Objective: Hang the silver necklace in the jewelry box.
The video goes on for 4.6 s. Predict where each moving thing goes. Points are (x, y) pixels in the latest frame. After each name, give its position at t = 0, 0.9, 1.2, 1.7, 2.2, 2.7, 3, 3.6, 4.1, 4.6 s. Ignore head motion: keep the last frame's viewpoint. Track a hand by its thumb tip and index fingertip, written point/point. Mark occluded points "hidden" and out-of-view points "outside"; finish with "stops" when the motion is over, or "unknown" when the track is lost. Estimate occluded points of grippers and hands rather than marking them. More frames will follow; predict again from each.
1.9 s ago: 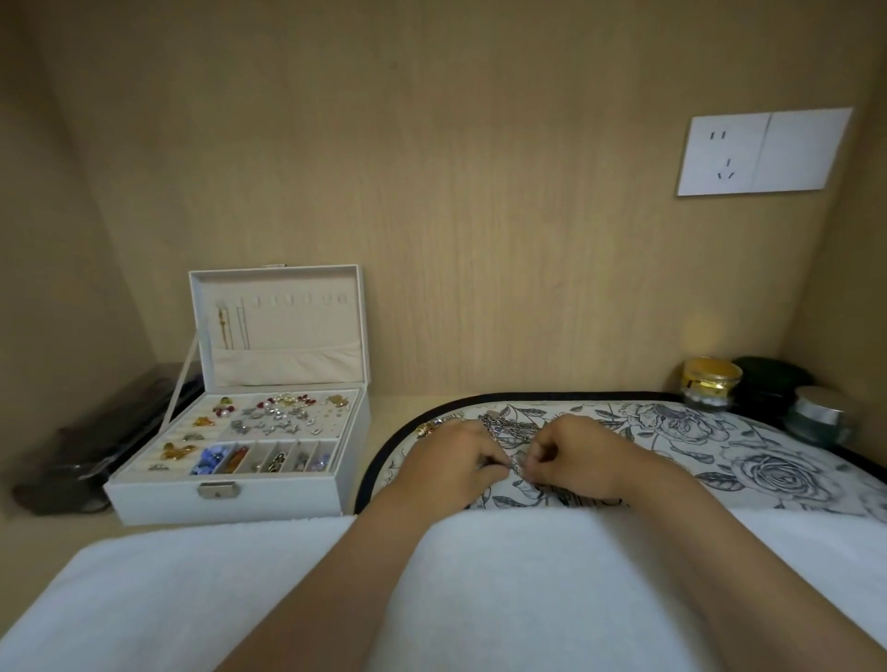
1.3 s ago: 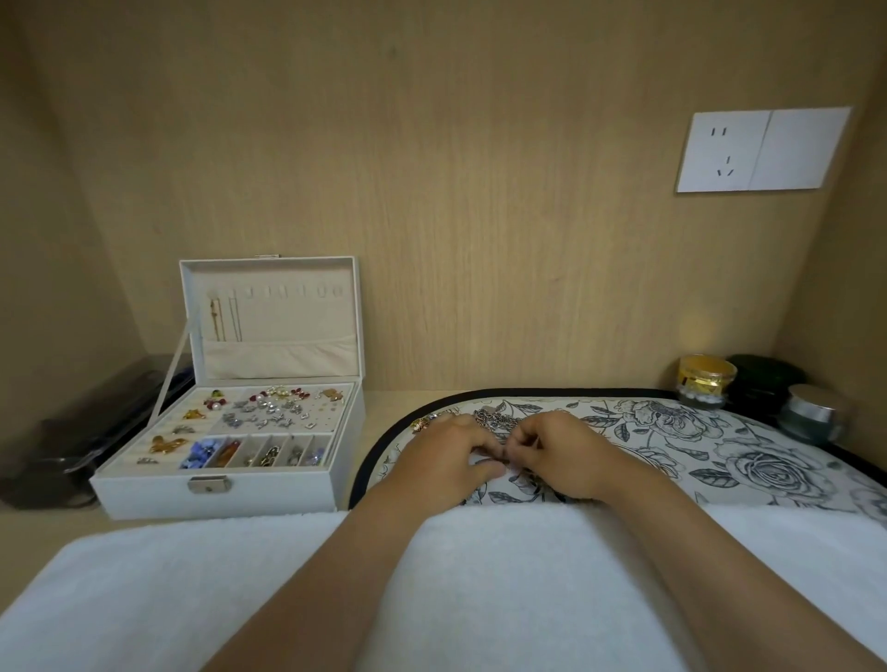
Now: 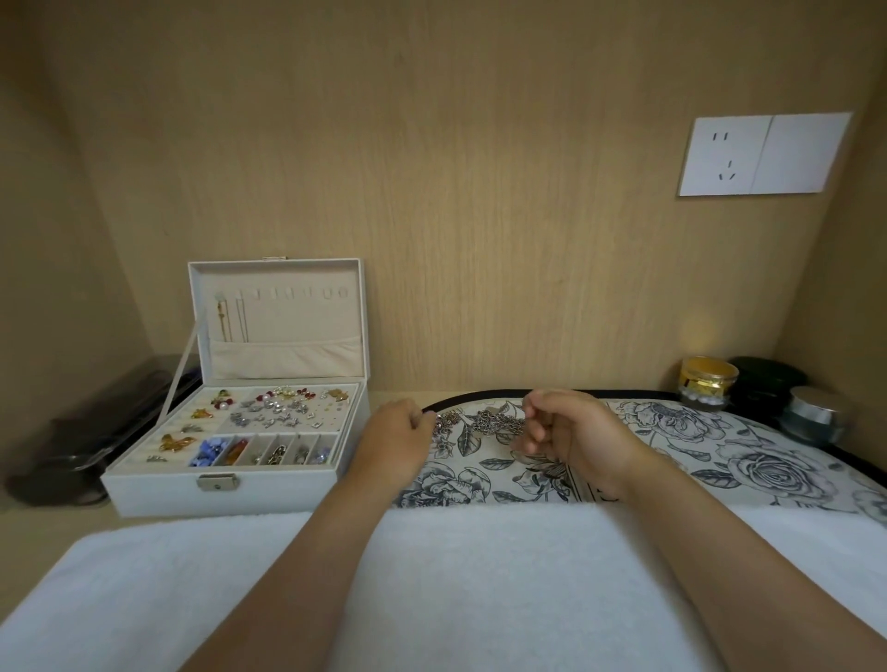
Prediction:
thin silver necklace: (478, 423) (401, 344) (294, 290) (245, 285) (252, 306) (251, 317) (255, 313) (245, 316) (252, 313) (257, 317)
left hand: (428, 411)/(421, 435) (384, 322)/(388, 340) (269, 272)/(276, 283) (228, 281)/(223, 302) (234, 310)/(235, 331) (234, 319)/(248, 322) (270, 345)/(283, 348) (242, 325)/(249, 330) (248, 344)/(254, 325) (253, 345)/(253, 335)
right hand: (528, 402)/(530, 422) (416, 339)/(411, 355) (307, 278)/(307, 289) (258, 270)/(265, 279) (265, 313)/(265, 318) (251, 346)/(252, 358) (258, 321)/(255, 331) (241, 351)/(242, 365) (260, 293)/(253, 294) (264, 337)/(255, 333)

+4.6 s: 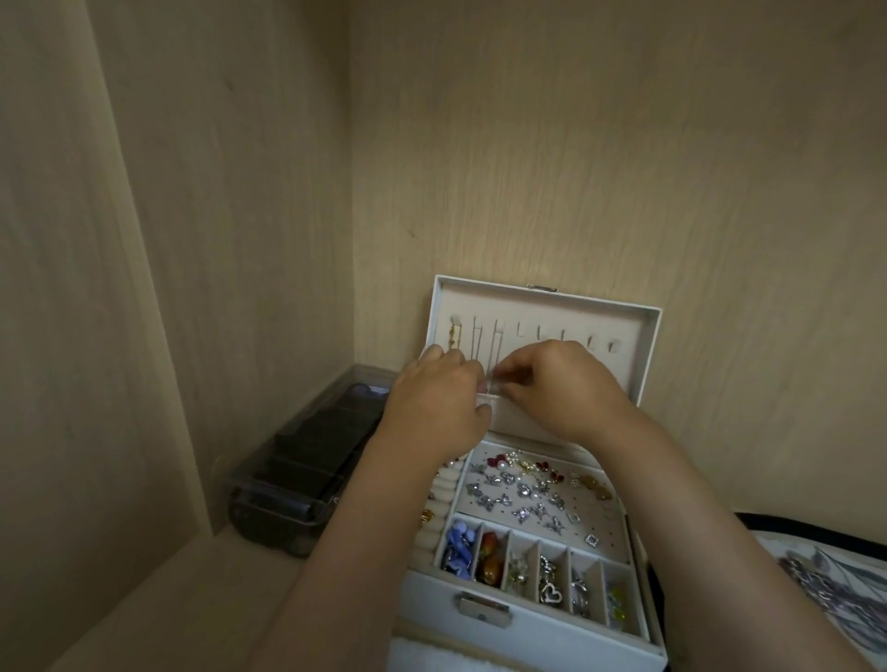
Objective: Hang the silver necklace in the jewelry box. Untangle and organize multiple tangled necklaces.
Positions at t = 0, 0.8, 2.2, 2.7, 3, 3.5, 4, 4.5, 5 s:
tangled bunch of necklaces: (825, 589) (825, 589) outside outside outside outside outside outside (843, 603)
left hand: (493, 392)/(487, 375) (732, 476)/(725, 463) outside/(864, 625) outside outside outside outside outside (849, 534)/(835, 563)
right hand: (503, 382)/(490, 372) (758, 506)/(742, 494) outside outside outside outside outside outside outside

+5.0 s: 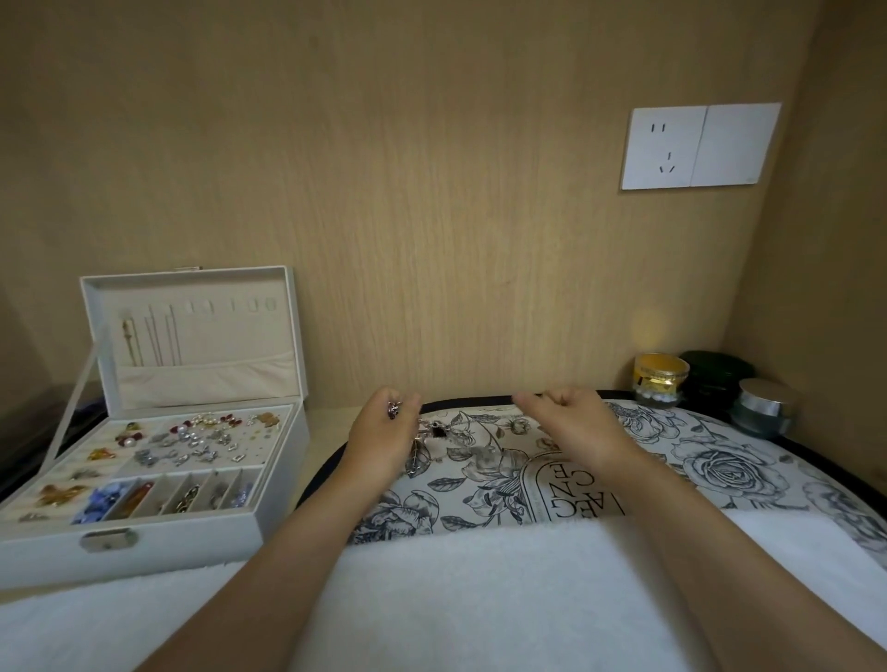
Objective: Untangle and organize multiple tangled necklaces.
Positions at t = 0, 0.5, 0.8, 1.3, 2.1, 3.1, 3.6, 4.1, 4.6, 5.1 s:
tangled bunch of necklaces: (423, 436) (464, 468) (443, 464) (451, 456) (449, 453) (525, 452) (464, 468) (480, 474) (496, 472) (469, 464)
left hand: (419, 391)/(417, 413) (432, 435)/(427, 429) (452, 459)/(462, 450) (448, 425)/(455, 433) (444, 433)/(441, 440) (525, 458)/(525, 432) (448, 398)/(453, 413) (464, 400)/(464, 379) (493, 470)/(493, 466) (441, 446)/(448, 470)
right hand: (517, 392)/(556, 421) (518, 420)/(523, 422) (454, 470)/(455, 468) (468, 460)/(465, 463) (555, 367)/(541, 389) (514, 367)/(493, 365) (526, 379)/(520, 392) (543, 382)/(535, 415) (541, 425)/(531, 405) (504, 464)/(501, 468)

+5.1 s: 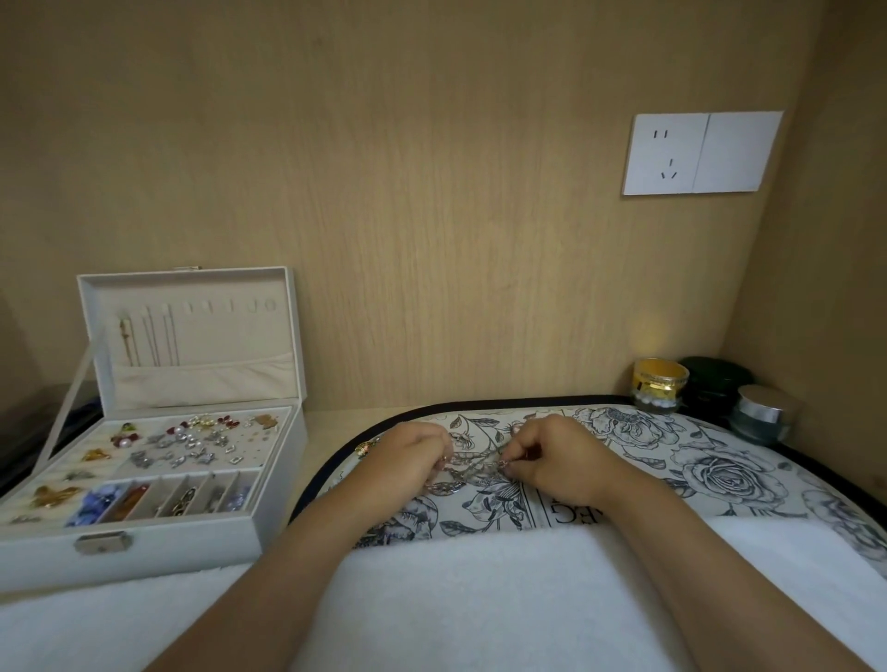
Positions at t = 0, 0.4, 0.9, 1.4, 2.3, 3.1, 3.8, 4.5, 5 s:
tangled bunch of necklaces: (468, 468) (441, 486) (447, 479) (428, 456) (452, 479) (505, 473) (438, 430) (439, 445) (388, 442)
silver chain necklace with pendant: hidden hidden hidden hidden hidden hidden hidden (513, 432) (500, 448)
left hand: (441, 450)/(448, 474) (434, 469)/(431, 491) (439, 474)/(435, 472) (441, 418)/(443, 433) (449, 455)/(457, 461) (492, 464)/(494, 458) (412, 374)/(423, 362) (439, 436)/(448, 439) (483, 450)/(483, 455)
right hand: (504, 469)/(501, 472) (509, 454)/(511, 477) (486, 453)/(484, 463) (500, 406)/(499, 425) (514, 421)/(507, 432) (536, 460)/(511, 462) (513, 450)/(508, 462) (558, 430)/(539, 429) (511, 451)/(515, 458)

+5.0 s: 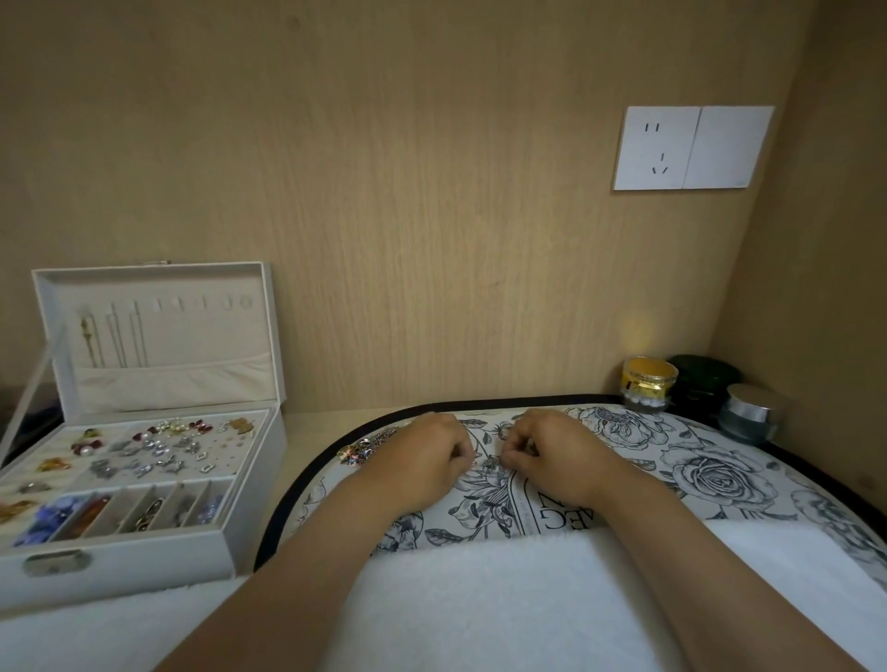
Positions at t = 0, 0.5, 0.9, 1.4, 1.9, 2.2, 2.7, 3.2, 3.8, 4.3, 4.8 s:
silver chain necklace with pendant: (488, 450) (485, 421) (517, 422) (508, 424) (500, 426) (495, 422) (495, 423) (493, 428) (482, 440) stops
left hand: (470, 453)/(470, 458) (429, 394)/(439, 408) (395, 404)/(384, 427) (500, 443)/(510, 441) (461, 422)/(449, 436) (433, 395)/(431, 418) (458, 394)/(446, 414) (479, 428)/(494, 436) (476, 425)/(486, 438) (482, 426)/(485, 423) (479, 425)/(480, 424)
right hand: (499, 454)/(504, 461) (518, 403)/(517, 419) (529, 396)/(523, 412) (515, 392)/(509, 403) (522, 402)/(517, 412) (517, 413)/(516, 424) (513, 406)/(509, 416) (511, 407)/(509, 415) (476, 448)/(483, 434) (489, 419)/(488, 437) (487, 427)/(484, 437)

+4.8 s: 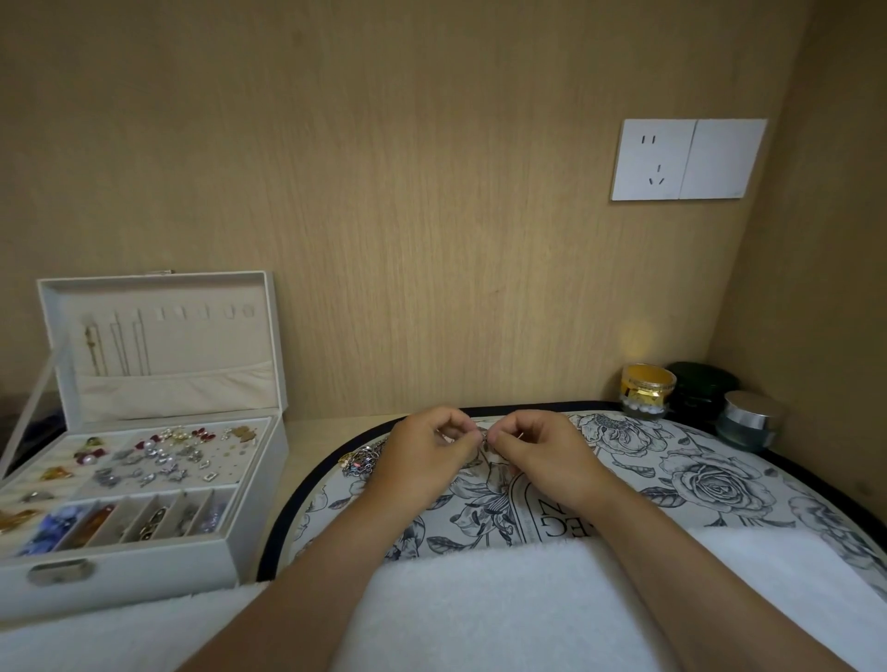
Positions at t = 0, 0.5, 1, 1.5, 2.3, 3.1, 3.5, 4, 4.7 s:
left hand: (480, 432)/(481, 432) (477, 432)/(481, 444) (472, 441)/(470, 447) (487, 439)/(493, 429) (477, 425)/(486, 438) (474, 429)/(484, 444) (476, 433)/(485, 444) (482, 433)/(484, 436) (471, 447)/(478, 448)

